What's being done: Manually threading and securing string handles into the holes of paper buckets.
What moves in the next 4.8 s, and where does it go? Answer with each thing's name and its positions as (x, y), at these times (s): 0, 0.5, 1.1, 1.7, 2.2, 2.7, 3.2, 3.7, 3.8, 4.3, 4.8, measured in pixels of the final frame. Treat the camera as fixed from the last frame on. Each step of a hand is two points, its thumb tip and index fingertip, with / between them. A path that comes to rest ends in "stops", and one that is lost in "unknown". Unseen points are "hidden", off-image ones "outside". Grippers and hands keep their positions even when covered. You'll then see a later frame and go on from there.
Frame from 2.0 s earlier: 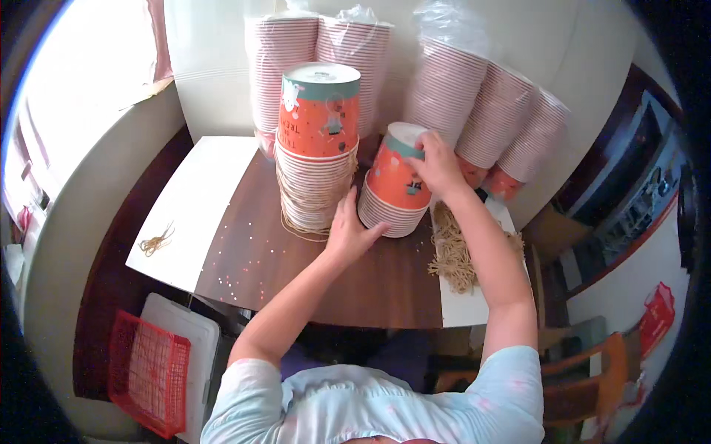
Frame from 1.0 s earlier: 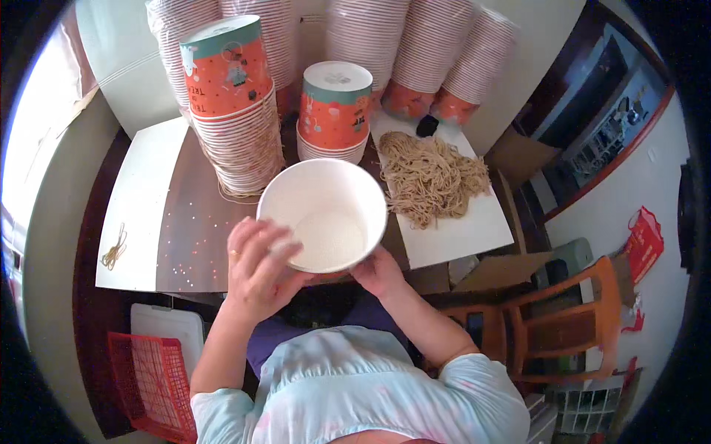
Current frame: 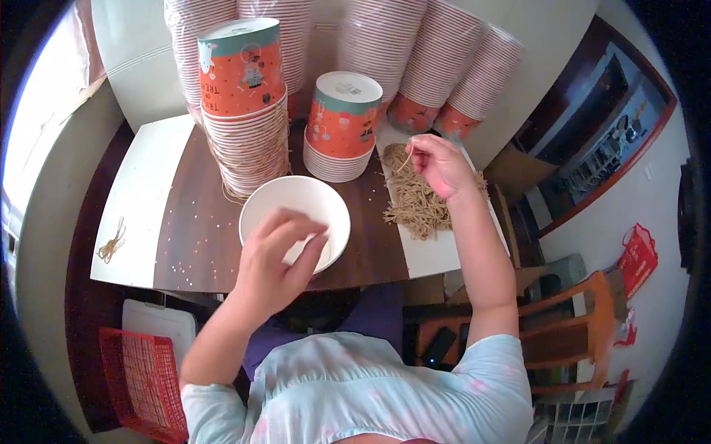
orange paper bucket with white interior: (294, 222) (294, 222) (294, 222) (294, 222) (297, 228) (294, 249) (290, 249) (291, 257) (289, 257) (299, 284) (294, 285)
tan twine string: (404, 161) (367, 204) (369, 286) (354, 255) (444, 27) (363, 259) (345, 253) (337, 280) (335, 285) (332, 238) (331, 242)
left hand: (323, 243)/(322, 227) (351, 223)/(348, 220) (312, 338)/(315, 334) (282, 314)/(277, 305) (251, 226)/(241, 211) (252, 214)/(256, 208) (229, 246)/(224, 227) (252, 285)/(236, 260) (249, 281)/(238, 263) (245, 260)/(248, 253) (248, 248)/(249, 249)
right hand: (416, 138)/(412, 144) (377, 179)/(367, 186) (326, 333)/(321, 326) (363, 254)/(366, 249) outside (342, 226)/(345, 223) (334, 252)/(336, 246) (330, 279)/(334, 275) (327, 285)/(331, 281) (331, 241)/(335, 235) (323, 242)/(325, 238)

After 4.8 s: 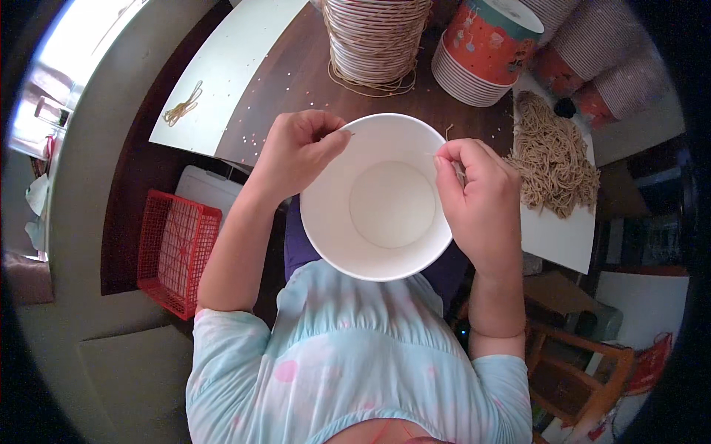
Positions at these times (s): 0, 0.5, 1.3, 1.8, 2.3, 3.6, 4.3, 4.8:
orange paper bucket with white interior: (384, 198) (391, 187) (421, 170) (424, 171) (425, 171) (444, 127) (440, 130) (430, 130)
tan twine string: (453, 164) (461, 148) (459, 113) (478, 137) (477, 138) (387, 161) (392, 179) (396, 190)
left hand: (344, 134)/(344, 138) (355, 137)/(347, 130) (376, 133)/(354, 116) (350, 133)/(363, 131) (353, 134)/(364, 132) (360, 175)/(370, 182) (375, 211)/(377, 203) (374, 212)/(395, 178)
right hand: (444, 159)/(449, 156) (449, 140)/(454, 137) (448, 110)/(448, 108) (386, 139)/(391, 140) (388, 139)/(390, 141) (382, 206)/(378, 194) (385, 202)/(386, 200) (389, 208)/(394, 205)

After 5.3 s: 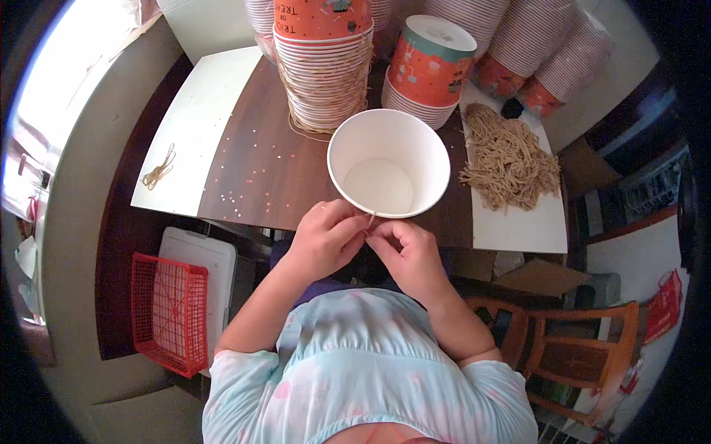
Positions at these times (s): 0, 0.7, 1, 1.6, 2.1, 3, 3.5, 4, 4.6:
orange paper bucket with white interior: (388, 164) (353, 160) (316, 163) (301, 169) (317, 163) stops
tan twine string: (371, 222) (334, 221) (333, 223) (329, 225) (332, 222) (335, 223) (337, 220) (340, 219) (338, 214)
left hand: (359, 232)/(370, 218) (334, 224)/(331, 221) (331, 226)/(333, 226) (327, 233)/(330, 236) (325, 230)/(328, 227) (329, 228)/(331, 224) (335, 236)/(329, 225) (330, 228)/(327, 223) (326, 226)/(323, 225)
right hand: (372, 239)/(375, 232) (356, 224)/(360, 219) (343, 224)/(345, 215) (339, 222)/(329, 227) (342, 220)/(334, 222) (345, 220)/(335, 223) (344, 217)/(338, 220) (357, 212)/(346, 211) (354, 206)/(363, 202)

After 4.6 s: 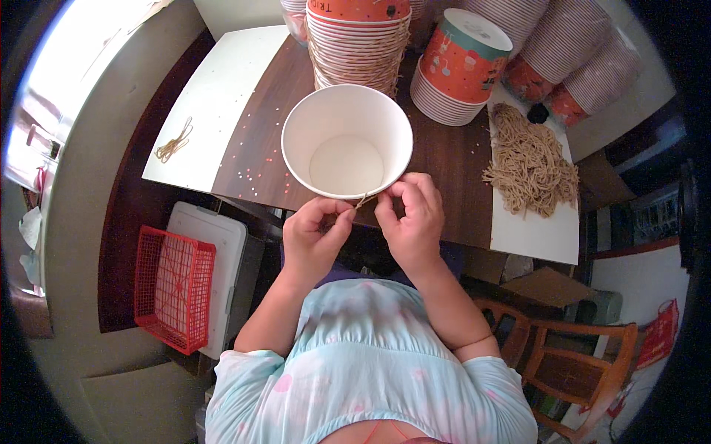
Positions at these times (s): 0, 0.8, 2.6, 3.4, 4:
orange paper bucket with white interior: (347, 143) (331, 141) (420, 156) stops
tan twine string: (362, 201) (351, 216) (405, 191) (379, 208) (380, 207)
left hand: (349, 213)/(346, 211) (348, 239)/(352, 235) (365, 206)/(378, 212) (369, 196)/(380, 173) (375, 206)/(383, 225)
right hand: (379, 195)/(390, 191) (359, 219)/(357, 198) (433, 181)/(431, 176) (392, 212)/(394, 204) (393, 211)/(393, 204)

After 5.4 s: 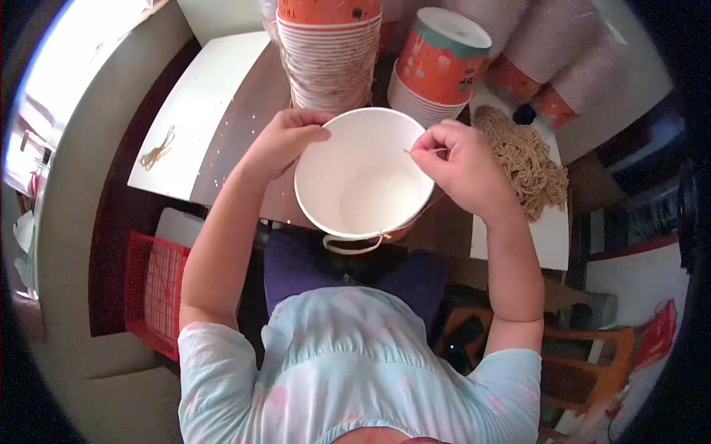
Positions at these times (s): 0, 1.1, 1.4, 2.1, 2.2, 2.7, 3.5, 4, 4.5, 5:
orange paper bucket with white interior: (367, 175) (367, 191) (386, 190) (388, 192) (387, 192) (390, 190) (404, 171) (409, 164) (409, 173) (402, 172)
tan twine string: (361, 248) (383, 268) (440, 247) (348, 161) (348, 161) (336, 164) (339, 219) (381, 197) (375, 201) (360, 214)
left hand: (325, 135)/(338, 125) (344, 144)/(337, 138) (338, 165)/(338, 151) (315, 155)/(329, 158) (317, 155)/(330, 158) (329, 162)/(338, 157) (321, 238)/(324, 240) (375, 205)/(382, 197) (344, 205)/(351, 204) (337, 217)/(342, 207)
right hand: (418, 154)/(422, 155) (419, 160)/(422, 159) (420, 145)/(423, 141) (354, 163)/(360, 166) (354, 161)/(361, 165) (349, 160)/(352, 163) (399, 240)/(400, 200) (388, 210)/(394, 198) (390, 205)/(391, 198) (373, 221)/(379, 218)

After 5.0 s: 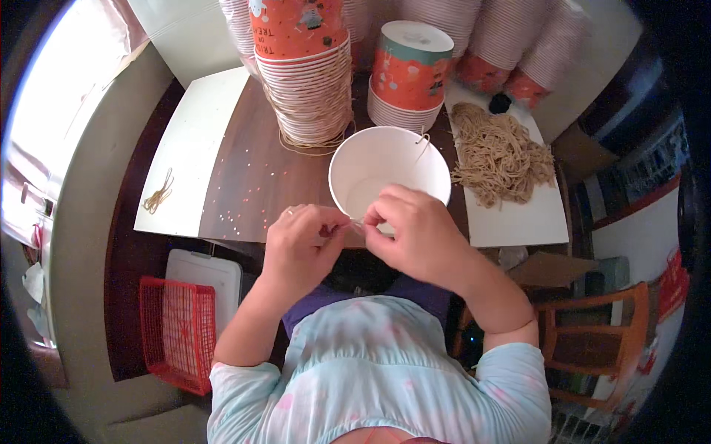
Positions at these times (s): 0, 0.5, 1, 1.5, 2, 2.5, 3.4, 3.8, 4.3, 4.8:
orange paper bucket with white interior: (389, 179) (372, 179) (311, 186) (308, 187) (308, 188) (305, 189) (301, 187) (302, 192) (310, 195) (314, 192)
tan twine string: (359, 223) (351, 231) (323, 241) (325, 238) (319, 219) (312, 210) (317, 217) (322, 250) (297, 235) (320, 235)
left hand: (339, 230)/(341, 220) (336, 245)/(332, 241) (321, 252)/(317, 250) (325, 252)/(322, 249) (327, 253)/(322, 248) (319, 254)/(319, 249) (323, 256)/(324, 255) (322, 268)/(316, 263) (284, 280)/(292, 280) (316, 289)/(315, 286)
right hand: (371, 227)/(376, 223) (364, 249)/(363, 242) (340, 243)/(325, 242) (344, 237)/(334, 240) (345, 238)/(334, 238) (343, 233)/(345, 229) (351, 238)/(358, 218) (327, 264)/(327, 253) (345, 242)/(344, 237) (333, 145)/(338, 120)

